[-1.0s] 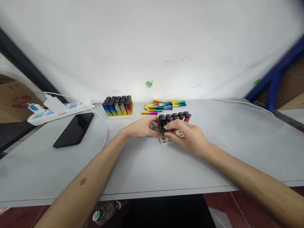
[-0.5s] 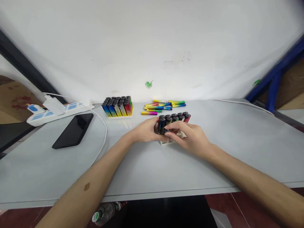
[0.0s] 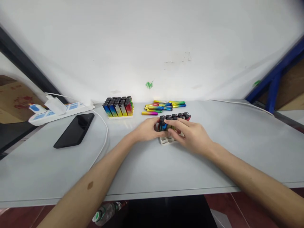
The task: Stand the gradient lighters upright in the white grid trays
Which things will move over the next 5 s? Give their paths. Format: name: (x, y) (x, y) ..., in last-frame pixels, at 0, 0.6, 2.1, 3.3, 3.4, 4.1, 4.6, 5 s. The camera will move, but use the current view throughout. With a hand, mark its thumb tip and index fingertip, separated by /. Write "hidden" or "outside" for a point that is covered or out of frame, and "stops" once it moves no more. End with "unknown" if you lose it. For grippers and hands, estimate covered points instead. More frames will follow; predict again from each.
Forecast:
blue-yellow gradient lighter: hidden hidden (199, 117) (204, 112) (204, 112) (208, 112) stops
right hand: (172, 129)/(167, 123) (177, 106)/(178, 99) (192, 117)/(198, 118) (204, 102)/(198, 108) (203, 102)/(200, 107) (210, 98)/(208, 118) (208, 102)/(213, 116) (206, 102)/(211, 118)

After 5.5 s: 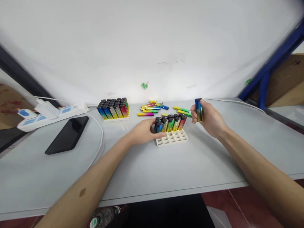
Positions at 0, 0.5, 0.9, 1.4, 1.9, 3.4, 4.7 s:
blue-yellow gradient lighter: (199, 110) (183, 119) (166, 126) stops
green-yellow gradient lighter: (185, 113) (185, 113) (185, 113) (185, 113) (195, 114) (200, 112) (172, 125)
right hand: (199, 99)/(193, 111) (180, 119)/(189, 111) (164, 134)/(168, 126) (190, 112)/(192, 110) (196, 105)/(198, 106) (199, 101)/(201, 116) (175, 130)/(176, 124)

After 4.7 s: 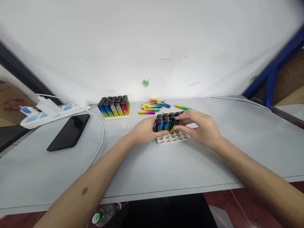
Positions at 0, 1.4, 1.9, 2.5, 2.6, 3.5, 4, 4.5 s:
green-yellow gradient lighter: (182, 107) (200, 111) (200, 109) (204, 109) (204, 109) (199, 110) (182, 123) (180, 124)
left hand: (169, 133)/(166, 124) (169, 133)/(164, 125) (146, 118)/(151, 110) (151, 120)/(151, 117) (150, 120)/(150, 117) (149, 119)/(148, 119) (145, 119)/(148, 119) (148, 115)/(150, 115)
right hand: (176, 128)/(177, 122) (197, 99)/(202, 101) (198, 98)/(198, 103) (202, 99)/(206, 113) (202, 99)/(205, 113) (198, 99)/(196, 111) (185, 119)/(187, 115) (181, 125)/(184, 119)

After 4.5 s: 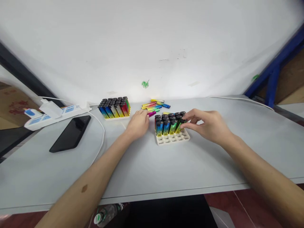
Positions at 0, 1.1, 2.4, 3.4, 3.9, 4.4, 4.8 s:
magenta-yellow gradient lighter: (151, 114) (190, 100) (201, 112) (192, 115) (185, 124) stops
green-yellow gradient lighter: (154, 110) (154, 110) (152, 122) (151, 119) (150, 118) (151, 118) (152, 112)
left hand: (148, 116)/(151, 116) (155, 111)/(160, 102) (154, 122)/(151, 122) (147, 121)/(151, 119) (149, 120)/(149, 120) (150, 119)/(150, 117) (150, 115)/(152, 110)
right hand: (181, 126)/(184, 120) (199, 100)/(198, 101) (200, 100)/(202, 116) (192, 109)/(194, 117) (188, 122)/(190, 119) (191, 124)/(192, 122) (190, 124)/(191, 123)

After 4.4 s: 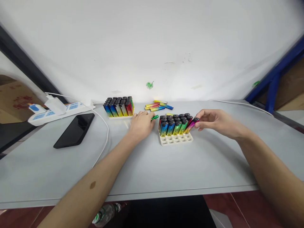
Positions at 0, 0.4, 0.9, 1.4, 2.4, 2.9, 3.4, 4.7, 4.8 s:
green-yellow gradient lighter: (154, 118) (155, 112) (182, 117) (219, 107) (207, 114) (207, 114) (202, 115) (200, 116) (202, 112)
black smartphone: (75, 130) (75, 130) (75, 130) (75, 129) (82, 128) stops
left hand: (154, 119)/(154, 117) (155, 115)/(156, 110) (181, 121)/(178, 115) (96, 116)/(80, 112) (93, 134)/(74, 131) (92, 135)/(78, 134) (91, 135)/(76, 129) (91, 135)/(77, 130) (91, 135)/(77, 132)
right hand: (195, 125)/(195, 123) (194, 125)/(195, 124) (183, 120)/(182, 114) (223, 94)/(217, 101) (206, 106)/(206, 117) (206, 105)/(205, 117) (207, 102)/(198, 116) (203, 105)/(192, 110) (204, 104)/(194, 108)

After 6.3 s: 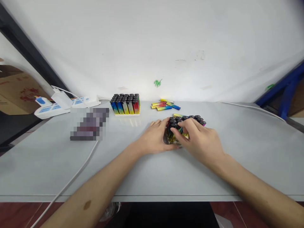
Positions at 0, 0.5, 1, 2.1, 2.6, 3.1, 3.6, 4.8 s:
blue-yellow gradient lighter: hidden hidden hidden (210, 116) (210, 114) (210, 116) (209, 116) (175, 129)
left hand: (181, 147)/(174, 126) (178, 140)/(173, 128) (176, 141)/(171, 124) (174, 140)/(165, 125) (173, 133)/(165, 125) (173, 133)/(163, 128) (172, 134)/(164, 127) (177, 141)/(170, 123)
right hand: (175, 129)/(182, 131) (177, 132)/(179, 133) (185, 109)/(185, 106) (206, 107)/(205, 111) (212, 103)/(210, 120) (208, 107)/(211, 120) (206, 108)/(211, 121) (177, 136)/(177, 132)

